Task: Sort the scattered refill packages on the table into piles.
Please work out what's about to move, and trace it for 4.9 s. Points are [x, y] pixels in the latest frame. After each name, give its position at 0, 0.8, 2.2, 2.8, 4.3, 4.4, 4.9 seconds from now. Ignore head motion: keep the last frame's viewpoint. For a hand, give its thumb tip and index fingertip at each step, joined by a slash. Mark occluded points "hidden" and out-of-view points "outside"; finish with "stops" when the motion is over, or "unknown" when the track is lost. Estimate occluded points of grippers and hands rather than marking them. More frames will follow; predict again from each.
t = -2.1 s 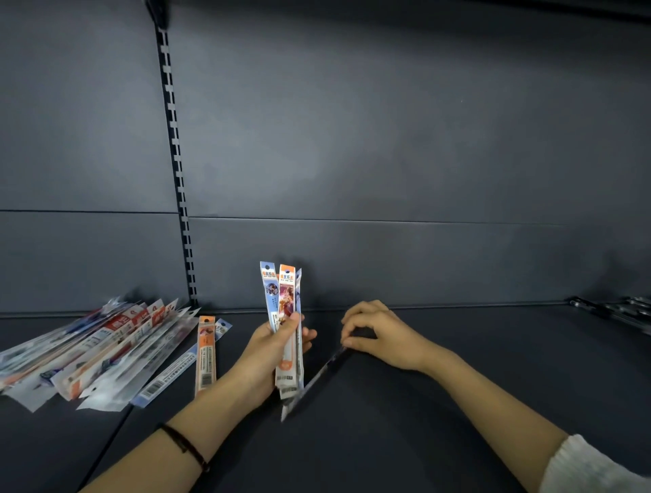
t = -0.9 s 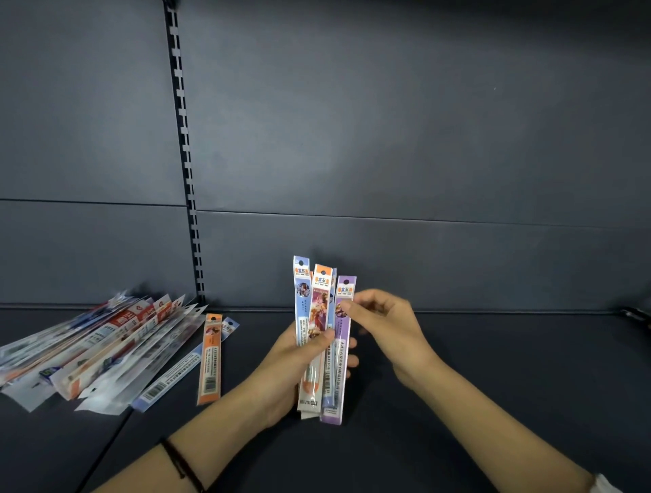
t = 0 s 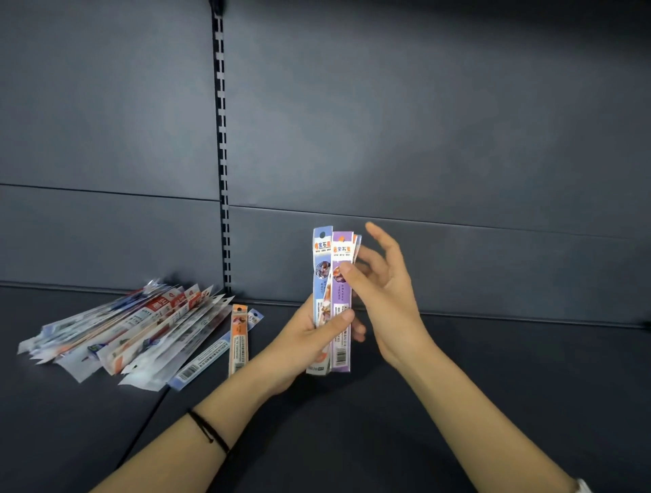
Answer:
small bunch of colorful refill packages: [331, 301] [334, 310] [153, 320] [144, 327] hidden hidden hidden
purple refill package: [342, 302] [334, 315] [154, 317] hidden [149, 350] [151, 351] [131, 353]
large bundle of colorful refill packages: [112, 327] [112, 327] [105, 327] [114, 329] [75, 327] stops
bundle of mostly white refill packages: [178, 343] [178, 343] [163, 340] [150, 338] [102, 341] [104, 343] [95, 357]
orange refill package: [239, 342] [239, 342] [205, 338] [193, 343] hidden hidden hidden
left hand: [355, 309]/[357, 308] [365, 338]/[354, 340] [169, 320]/[171, 283] [111, 295]/[118, 312] [98, 332]/[125, 318] [103, 331]/[121, 314] [122, 306]/[138, 308]
right hand: [342, 266]/[362, 225] [330, 270]/[342, 228] [221, 340]/[214, 336] [191, 319]/[209, 333] [177, 293]/[169, 305] [169, 295]/[179, 309] [158, 280]/[154, 310]

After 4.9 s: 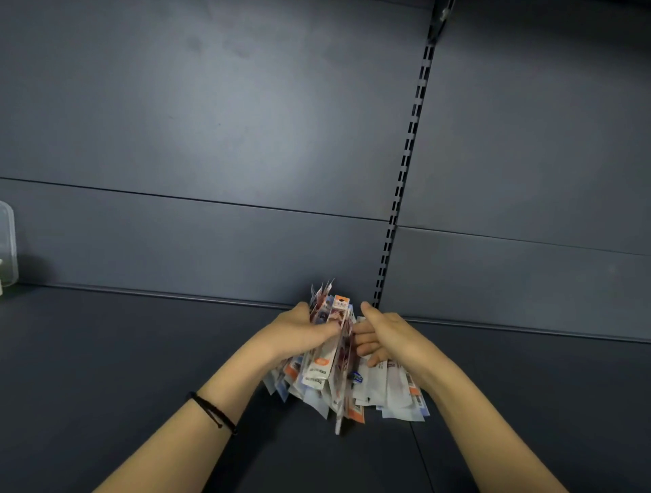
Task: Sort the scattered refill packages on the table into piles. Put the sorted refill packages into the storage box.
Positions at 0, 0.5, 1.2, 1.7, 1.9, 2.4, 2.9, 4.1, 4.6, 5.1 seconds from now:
purple refill package: [344, 374] [316, 379] [338, 347] [356, 327] [356, 323] [368, 332] [334, 328] hidden hidden hidden
large bundle of colorful refill packages: [317, 354] [323, 351] [338, 320] [340, 297] [344, 296] [355, 308] [316, 300] outside outside outside
left hand: [345, 330]/[326, 327] [332, 357]/[318, 324] [350, 332]/[338, 289] [365, 322]/[342, 265] [363, 321]/[343, 262] [374, 334]/[366, 301] [341, 321]/[333, 291] outside outside outside
right hand: [361, 302]/[347, 331] [374, 298]/[359, 321] [355, 286]/[340, 284] [362, 282]/[357, 252] [360, 283]/[366, 241] [375, 267]/[353, 248] [337, 264]/[316, 260] outside outside outside

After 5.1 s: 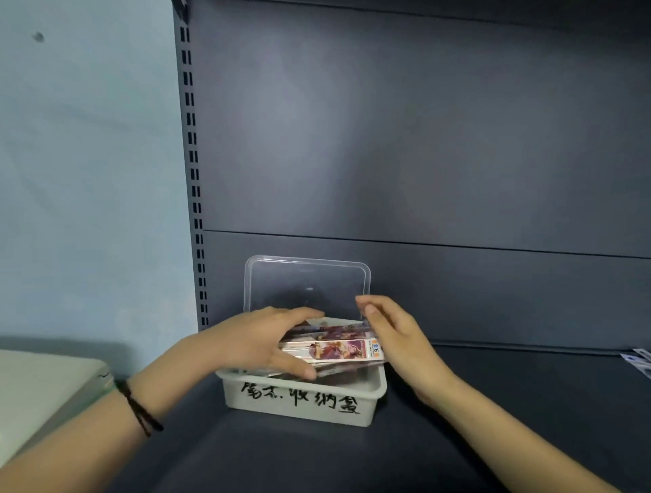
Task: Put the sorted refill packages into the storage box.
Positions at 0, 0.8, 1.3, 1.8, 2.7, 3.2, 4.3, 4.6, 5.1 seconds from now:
large bundle of colorful refill packages: [315, 348] [319, 358] [314, 351] [314, 355] [313, 355] [318, 351] [265, 331] [265, 331] hidden
bundle of mostly white refill packages: [639, 361] [639, 361] [639, 361] [639, 361] [639, 361] [639, 361] [639, 361] [639, 361] outside
left hand: [319, 376]/[329, 313] [292, 355]/[304, 332] [283, 353]/[292, 340] [298, 362]/[301, 359] [276, 346]/[292, 346] [277, 371]/[286, 358] outside outside outside
right hand: [367, 307]/[351, 300] [365, 334]/[348, 309] [374, 351]/[361, 322] [365, 360]/[348, 354] [356, 348]/[350, 346] [367, 373]/[365, 365] outside outside outside

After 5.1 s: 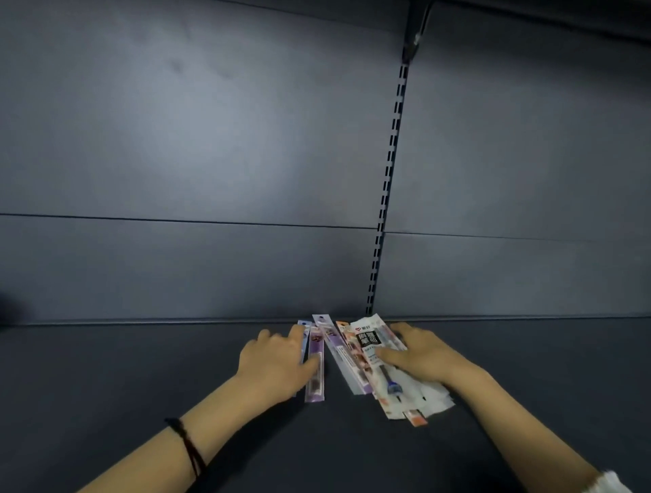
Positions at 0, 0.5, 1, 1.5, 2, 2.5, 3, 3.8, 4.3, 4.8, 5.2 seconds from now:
bundle of mostly white refill packages: [381, 366] [352, 374] [315, 371] [306, 361] [307, 356] [324, 345] [298, 296] [260, 299] [267, 304] [283, 307] [311, 305]
white and lavender illustrated refill package: hidden hidden hidden hidden [385, 368] [385, 368] [385, 368] [355, 351] [360, 293] [321, 306] hidden
white refill package with black label: [384, 366] [365, 371] [322, 367] [316, 346] [317, 344] [332, 333] [310, 298] [285, 305] [287, 309] [298, 313] [321, 313]
left hand: [319, 348]/[303, 325] [359, 333]/[340, 322] [362, 342]/[323, 307] [349, 337]/[306, 291] [344, 334]/[300, 282] [365, 328]/[342, 287] [340, 303]/[321, 261] [309, 293]/[285, 262] [314, 292]/[286, 265] [329, 301]/[303, 267] [355, 308]/[340, 277]
right hand: [374, 348]/[383, 330] [378, 309]/[370, 325] [371, 298]/[339, 328] [367, 287]/[331, 304] [364, 310]/[358, 303] [358, 302]/[353, 295] [340, 265]/[338, 262] [342, 350]/[349, 345] [350, 296]/[356, 296] [326, 315]/[321, 309] [339, 265]/[337, 232]

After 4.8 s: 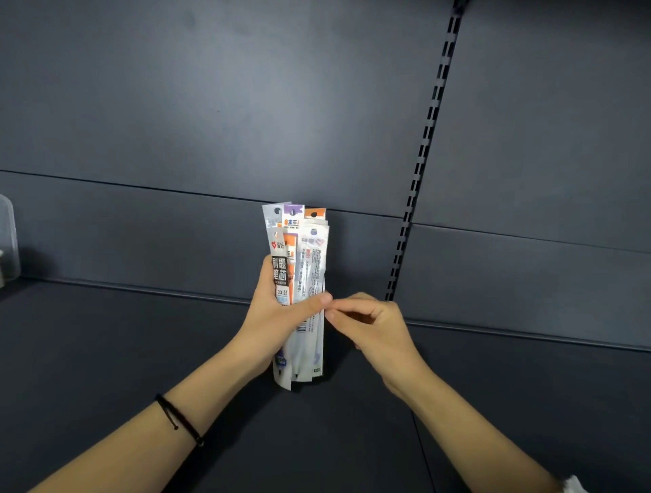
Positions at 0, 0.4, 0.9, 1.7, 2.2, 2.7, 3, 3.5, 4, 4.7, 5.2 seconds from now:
bundle of mostly white refill packages: [299, 293] [328, 295] [343, 305] [305, 301] [69, 292] outside outside outside outside outside outside
white refill package with black label: [282, 307] [306, 312] [318, 319] [283, 321] outside outside outside outside outside outside outside
left hand: [331, 295]/[305, 254] [358, 308]/[347, 270] [368, 329]/[370, 318] [323, 326]/[329, 297] [83, 300]/[94, 279] outside outside outside outside outside outside
right hand: [326, 311]/[320, 304] [339, 256]/[347, 217] [328, 254]/[341, 221] [338, 271]/[358, 208] [121, 294]/[104, 231] outside outside outside outside outside outside

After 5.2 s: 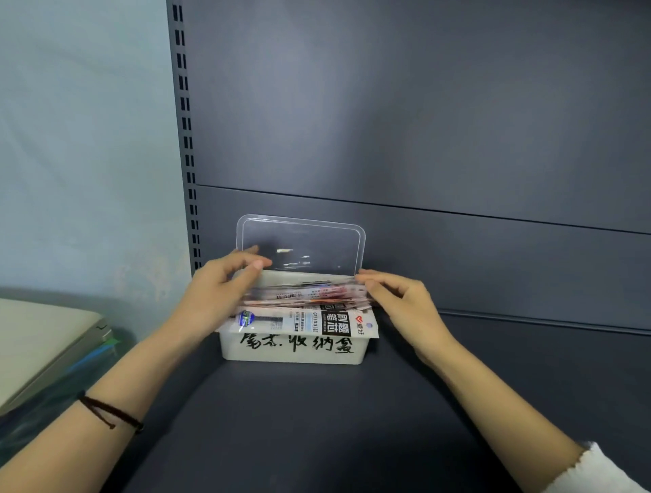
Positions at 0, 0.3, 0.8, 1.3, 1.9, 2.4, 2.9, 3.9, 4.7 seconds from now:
bundle of mostly white refill packages: [303, 299] [305, 309] [307, 301] [308, 299] [313, 290] [304, 303] [304, 299] [299, 299] [305, 301]
white refill package with black label: [300, 322] [300, 322] [300, 322] [293, 377] [324, 314] [302, 288] hidden hidden hidden
left hand: [266, 263]/[277, 262] [293, 354]/[317, 304] [291, 319]/[310, 300] [283, 305]/[298, 290] [310, 327]/[321, 302] [255, 290]/[284, 283] [268, 276]/[269, 282] [263, 283]/[273, 260] [305, 316]/[325, 294]
right hand: [363, 284]/[350, 279] [354, 335]/[338, 293] [346, 332]/[329, 301] [363, 391]/[347, 363] [391, 292]/[382, 299] [353, 280]/[344, 278] [366, 276]/[351, 272] [381, 272]/[354, 278] [371, 256]/[362, 254]

